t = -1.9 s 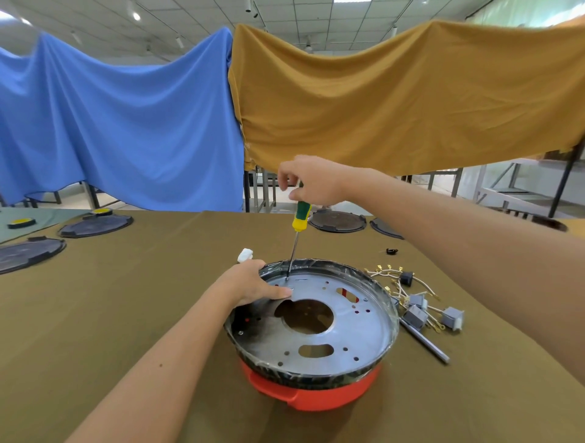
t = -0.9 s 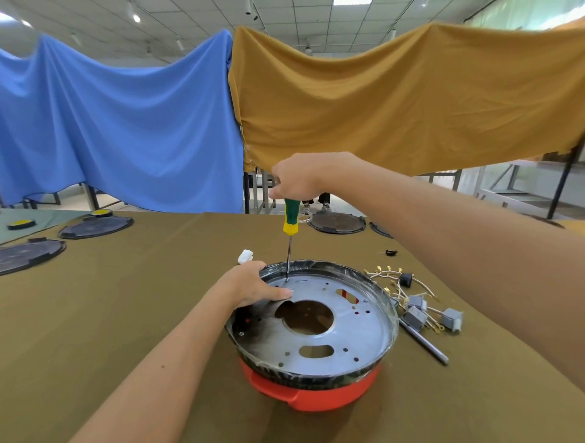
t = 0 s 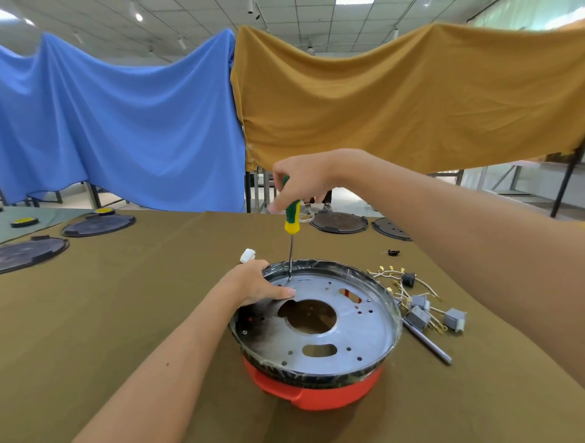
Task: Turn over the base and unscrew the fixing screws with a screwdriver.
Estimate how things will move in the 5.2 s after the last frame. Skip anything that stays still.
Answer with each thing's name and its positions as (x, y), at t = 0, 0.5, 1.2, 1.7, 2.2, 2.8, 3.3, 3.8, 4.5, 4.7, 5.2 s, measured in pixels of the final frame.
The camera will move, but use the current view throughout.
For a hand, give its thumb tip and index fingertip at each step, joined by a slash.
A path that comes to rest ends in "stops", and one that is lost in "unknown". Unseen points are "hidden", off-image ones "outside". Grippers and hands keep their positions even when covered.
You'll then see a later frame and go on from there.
green and yellow screwdriver: (292, 225) (288, 227) (291, 227) (313, 232) (310, 228) (327, 216) (363, 265) (360, 275) (407, 251) (429, 266) (416, 266)
small dark screw: (290, 280) (290, 280) (290, 280) (290, 280) (290, 280) (281, 257) (293, 264) (285, 270) hidden hidden hidden
left hand: (295, 289)/(265, 259) (295, 289)/(266, 260) (296, 288)/(267, 258) (294, 291)/(265, 268) (295, 289)/(263, 265) (293, 281)/(274, 255) (294, 267)/(294, 274) (282, 277)/(284, 286) (318, 270)/(318, 274) (351, 271)/(356, 281) (377, 278)/(383, 289)
right hand: (270, 204)/(283, 195) (269, 212)/(275, 198) (294, 205)/(284, 199) (319, 215)/(310, 203) (312, 206)/(306, 192) (345, 190)/(346, 173) (389, 257)/(396, 255) (385, 274)/(388, 266) (416, 269)/(394, 257) (400, 276)/(400, 272) (380, 287)/(379, 284)

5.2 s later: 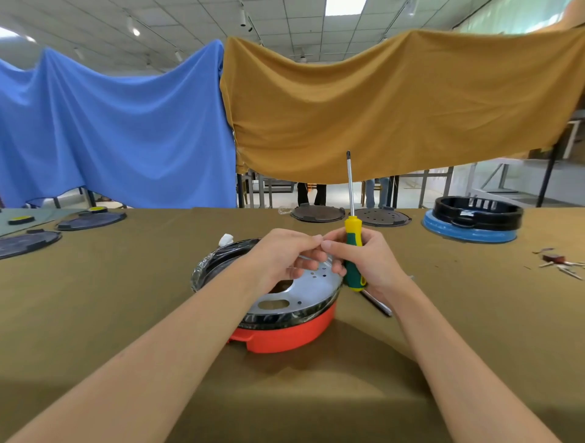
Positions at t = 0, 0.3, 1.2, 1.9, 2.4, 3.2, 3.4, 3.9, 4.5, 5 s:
green and yellow screwdriver: (353, 226) (352, 228) (387, 277) (361, 251) (376, 234) (328, 212) (324, 235) (295, 231) (309, 242) (307, 236)
red cooker base with metal plate: (271, 294) (271, 294) (271, 291) (271, 292) (282, 274) (265, 283) (273, 307) stops
left hand: (321, 238)/(327, 248) (319, 238)/(326, 252) (307, 289)/(274, 299) (198, 268)/(214, 260) (204, 260)/(214, 257) (195, 266)/(197, 275) (202, 284)/(197, 295) (257, 272)/(256, 256) (257, 271)/(257, 266) (257, 271)/(258, 267)
right hand: (323, 245)/(323, 244) (321, 245)/(322, 247) (388, 298)/(388, 298) (335, 265)/(342, 273) (344, 256)/(353, 255) (320, 249)/(329, 234) (326, 268)/(333, 255) (302, 240)/(300, 226) (316, 237)/(316, 238) (312, 230)/(313, 232)

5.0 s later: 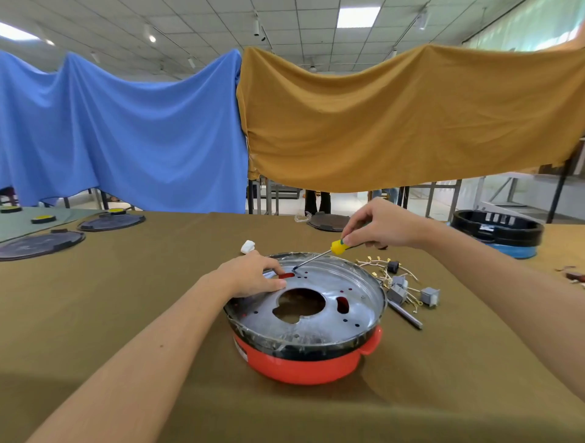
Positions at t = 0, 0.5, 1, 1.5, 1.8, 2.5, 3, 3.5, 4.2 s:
green and yellow screwdriver: (339, 248) (307, 226) (300, 217) stops
right hand: (344, 242)/(345, 244) (304, 205)/(310, 208) (287, 178)/(302, 177) (297, 193)/(291, 188) (287, 185)/(305, 182) (290, 183)/(287, 187) (284, 177)/(307, 186) (276, 182)/(297, 183) (283, 186)/(296, 185)

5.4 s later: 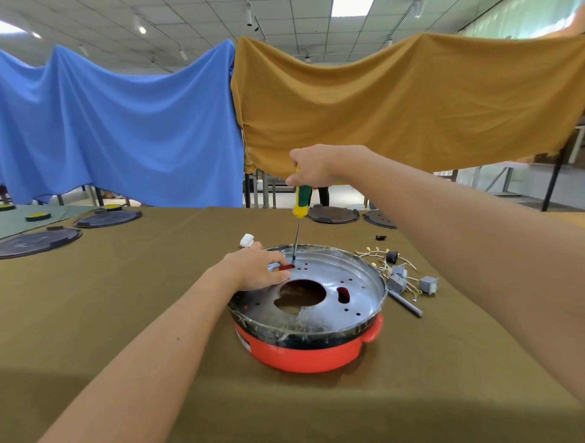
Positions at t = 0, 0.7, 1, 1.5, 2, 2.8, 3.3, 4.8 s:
right hand: (287, 178)/(300, 174) (293, 181)/(296, 180) (289, 180)/(303, 179) (297, 186)/(293, 177) (302, 186)/(290, 176) (287, 174)/(306, 171) (288, 181)/(305, 179) (302, 185)/(287, 171)

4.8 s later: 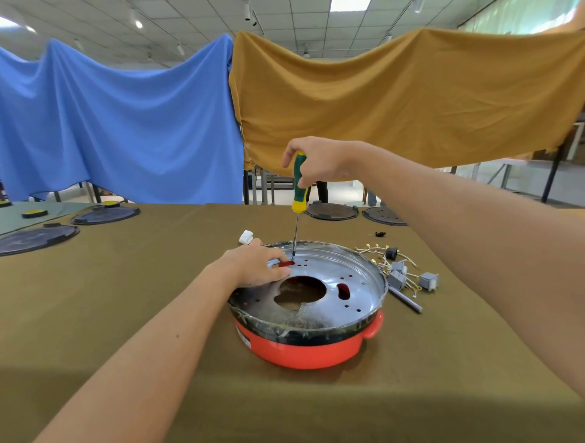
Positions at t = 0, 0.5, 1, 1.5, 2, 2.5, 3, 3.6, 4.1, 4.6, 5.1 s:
right hand: (302, 182)/(287, 167) (299, 179)/(289, 163) (296, 179)/(291, 164) (290, 177)/(292, 165) (283, 172)/(299, 167) (288, 176)/(292, 168) (296, 180)/(288, 166) (286, 172)/(298, 165) (294, 178)/(291, 167) (296, 174)/(291, 161) (302, 176)/(288, 161)

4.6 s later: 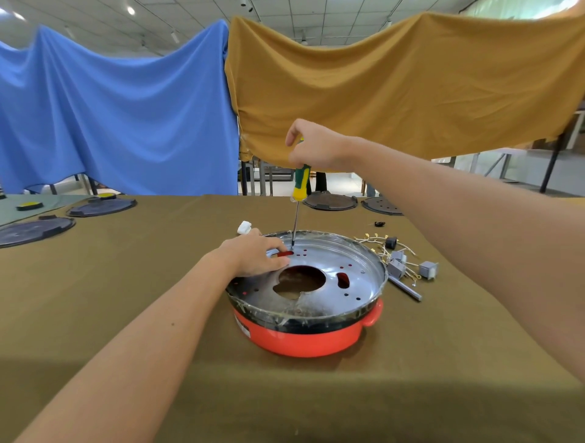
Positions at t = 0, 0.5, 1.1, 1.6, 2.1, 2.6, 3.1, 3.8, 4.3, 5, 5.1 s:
small dark screw: (292, 244) (292, 244) (292, 244) (292, 244) (292, 244) (292, 244) (292, 244) (292, 244) (292, 244) (292, 244) (289, 233)
right hand: (294, 162)/(289, 149) (300, 164)/(286, 149) (292, 163)/(284, 151) (294, 163)/(279, 150) (296, 166)/(283, 155) (298, 166)/(286, 154) (299, 167)/(283, 153) (288, 166)/(292, 157) (280, 161)/(292, 154) (298, 166)/(287, 147) (301, 160)/(293, 140)

